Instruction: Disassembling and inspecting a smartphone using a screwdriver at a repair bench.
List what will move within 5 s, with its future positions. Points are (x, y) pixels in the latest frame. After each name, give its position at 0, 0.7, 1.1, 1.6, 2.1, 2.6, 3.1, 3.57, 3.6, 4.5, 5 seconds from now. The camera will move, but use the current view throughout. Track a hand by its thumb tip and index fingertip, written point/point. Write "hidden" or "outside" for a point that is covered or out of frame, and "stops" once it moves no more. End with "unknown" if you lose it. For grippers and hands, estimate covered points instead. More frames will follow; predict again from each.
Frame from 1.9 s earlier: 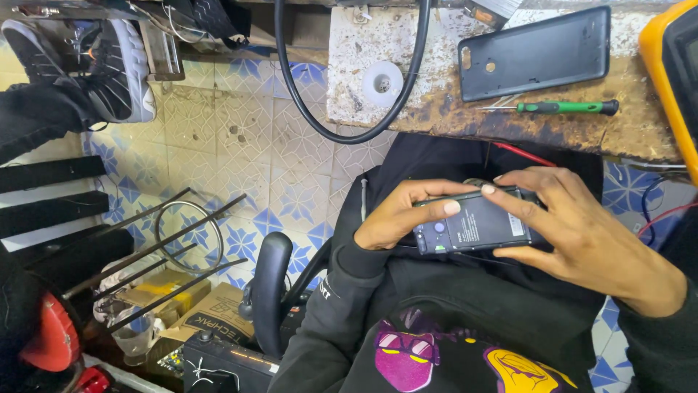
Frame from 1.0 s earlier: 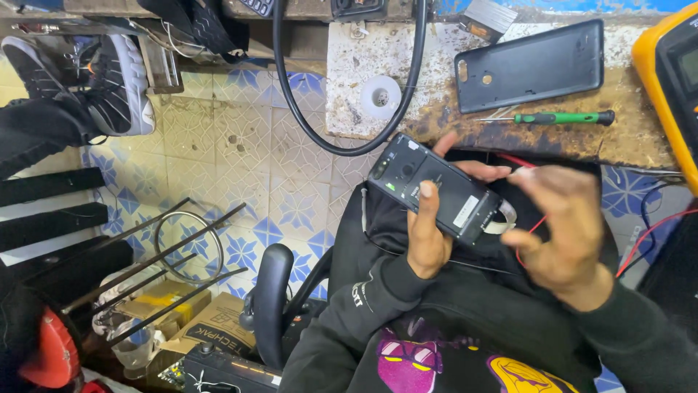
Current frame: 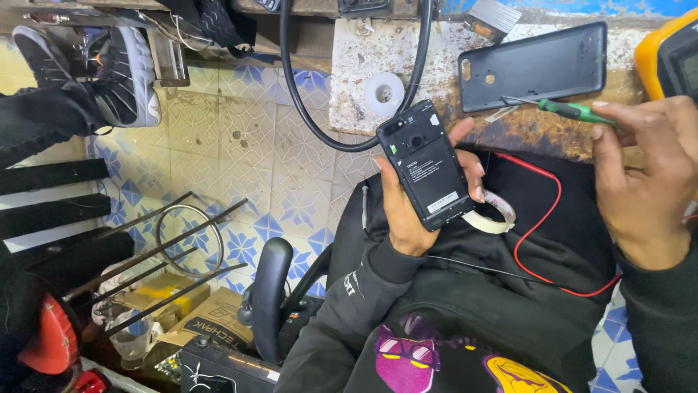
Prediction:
black smartphone with back cover removed: (425, 166) (423, 167) (442, 173) (453, 178) (451, 179) (452, 179) (458, 180) (469, 187) stops
green and black screwdriver: (571, 111) (540, 226) (586, 212) (579, 200) (576, 199) (576, 202) (566, 208) (557, 216) stops
left hand: (376, 162)/(468, 123) (369, 154)/(470, 123) (394, 158)/(491, 130) (402, 162)/(508, 137) (400, 165)/(506, 137) (404, 167)/(505, 139) (420, 173)/(504, 139) (433, 173)/(512, 151) stops
right hand: (607, 122)/(599, 107) (577, 234)/(585, 224) (621, 228)/(634, 216) (613, 218)/(623, 207) (610, 215)/(621, 207) (611, 221)/(621, 212) (601, 228)/(602, 214) (573, 243)/(590, 211) (572, 245)/(595, 211) (577, 232)/(586, 220) (562, 230)/(596, 229)

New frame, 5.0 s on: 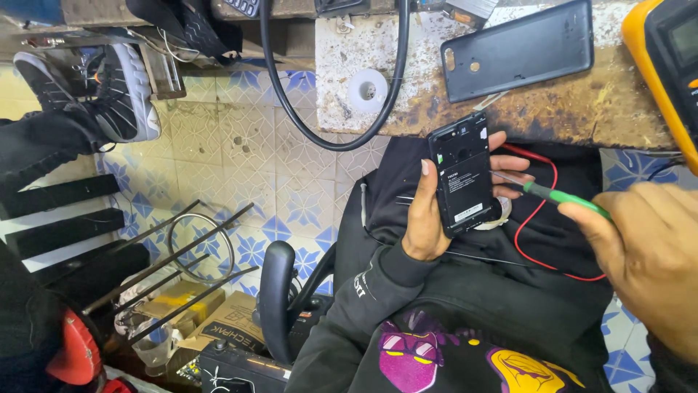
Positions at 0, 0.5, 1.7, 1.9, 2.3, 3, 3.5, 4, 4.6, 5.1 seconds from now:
black smartphone with back cover removed: (462, 175) (462, 175) (460, 172) (460, 172) (458, 172) (444, 166) (453, 161) (466, 129) (463, 126) (460, 136)
green and black screwdriver: (556, 196) (555, 190) (554, 184) (553, 190) (554, 191) (576, 118) (578, 111) (580, 117) (592, 117) (589, 173)
left hand: (425, 163)/(502, 136) (426, 162)/(501, 136) (424, 158)/(500, 135) (421, 160)/(500, 134) (422, 159)/(498, 134) (401, 161)/(480, 123) (419, 155)/(490, 119) (438, 116)/(507, 74) (434, 109)/(501, 70) (437, 124)/(503, 83)
right hand: (563, 213)/(599, 210) (559, 206)/(597, 201) (565, 197)/(581, 183) (549, 212)/(574, 179) (552, 204)/(576, 187) (579, 122)/(590, 115) (580, 114)/(589, 109) (598, 119)/(606, 117) (613, 117)/(621, 114) (621, 186)/(630, 176)

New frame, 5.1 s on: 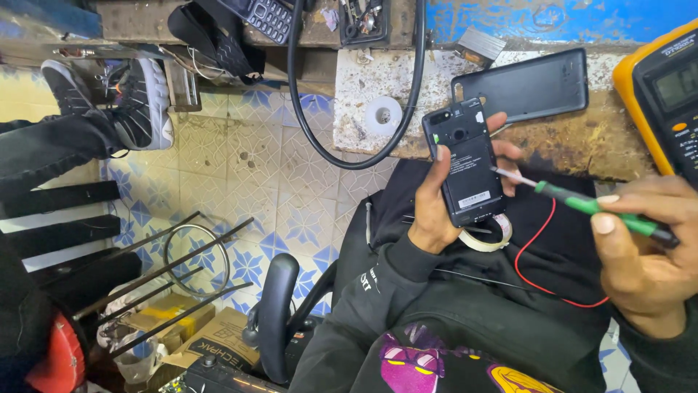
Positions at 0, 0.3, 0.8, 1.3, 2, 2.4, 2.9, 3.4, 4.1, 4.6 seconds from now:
black smartphone with back cover removed: (464, 163) (470, 169) (470, 170) (473, 172) (473, 183) (479, 196) (478, 194) (475, 192) (478, 190) (484, 195)
green and black screwdriver: (578, 202) (599, 180) (588, 176) (582, 177) (561, 244) (536, 258) (534, 253) (540, 238) (539, 222) (545, 222)
left hand: (443, 151)/(502, 119) (459, 162)/(517, 128) (456, 162)/(517, 127) (458, 164)/(521, 127) (424, 165)/(517, 132) (440, 172)/(518, 145) (442, 172)/(515, 146) (444, 173)/(501, 141) (450, 165)/(507, 141) (457, 166)/(514, 146)
right hand: (607, 215)/(614, 207) (620, 193)/(626, 190) (608, 182)/(613, 183) (601, 186)/(606, 184) (589, 258)/(593, 248) (558, 274)/(560, 261) (555, 269)/(557, 259) (546, 265)/(573, 232) (550, 253)/(572, 208) (556, 237)/(593, 239)

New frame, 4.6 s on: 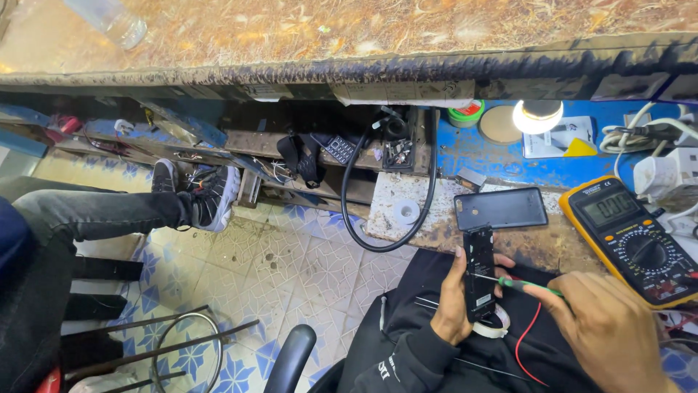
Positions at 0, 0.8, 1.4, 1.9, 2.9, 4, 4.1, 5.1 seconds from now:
black smartphone with back cover removed: (480, 273) (478, 273) (476, 273) (477, 273) (475, 274) (471, 270) (471, 270) (464, 266)
green and black screwdriver: (521, 285) (520, 282) (514, 279) (512, 280) (509, 281) (546, 238) (542, 240) (561, 313)
left hand: (459, 247)/(499, 240) (459, 251)/(500, 261) (456, 251)/(495, 255) (456, 252)/(493, 245) (455, 251)/(494, 244) (445, 247)/(490, 240) (446, 247)/(491, 240) (434, 246)/(485, 236)
right hand: (530, 295)/(558, 300) (528, 295)/(541, 287) (525, 291)/(533, 284) (514, 295)/(528, 275) (510, 288)/(530, 284) (553, 245)/(549, 234) (548, 247)/(544, 236) (578, 317)/(581, 313)

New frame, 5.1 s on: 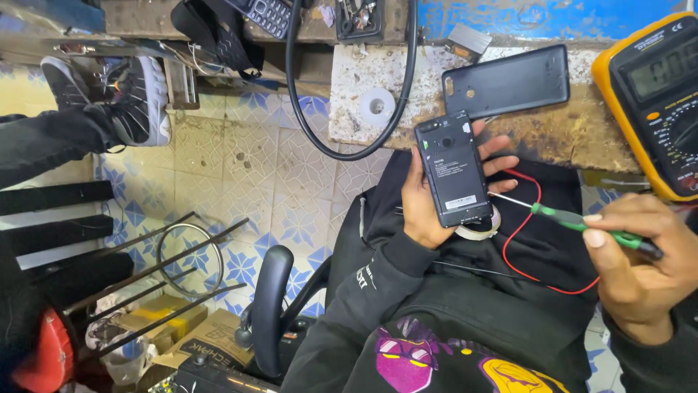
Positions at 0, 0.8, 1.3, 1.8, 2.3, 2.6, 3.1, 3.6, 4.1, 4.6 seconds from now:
green and black screwdriver: (571, 222) (564, 229) (563, 228) (562, 229) (561, 229) (558, 228) (538, 218) (531, 210) stops
right hand: (594, 227)/(597, 220) (583, 236)/(586, 233) (580, 234)/(585, 232) (578, 236)/(584, 235) (578, 235)/(581, 234) (574, 234)/(578, 233) (548, 221)/(561, 222) (541, 225)/(549, 212) (534, 214)/(557, 204) (530, 224)/(545, 195)

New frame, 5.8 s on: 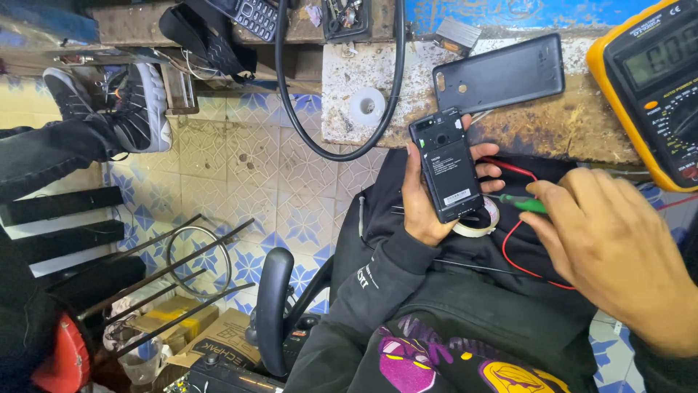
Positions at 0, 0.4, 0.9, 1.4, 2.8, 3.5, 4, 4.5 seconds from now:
green and black screwdriver: (525, 204) (526, 206) (530, 200) (527, 214) (548, 129) (535, 148) (508, 164) (507, 165)
right hand: (525, 220)/(541, 190) (529, 221)/(545, 205) (524, 209)/(563, 214) (512, 229)/(537, 217) (562, 131)/(566, 125) (549, 150)/(557, 145) (526, 172)/(529, 165) (521, 172)/(525, 165)

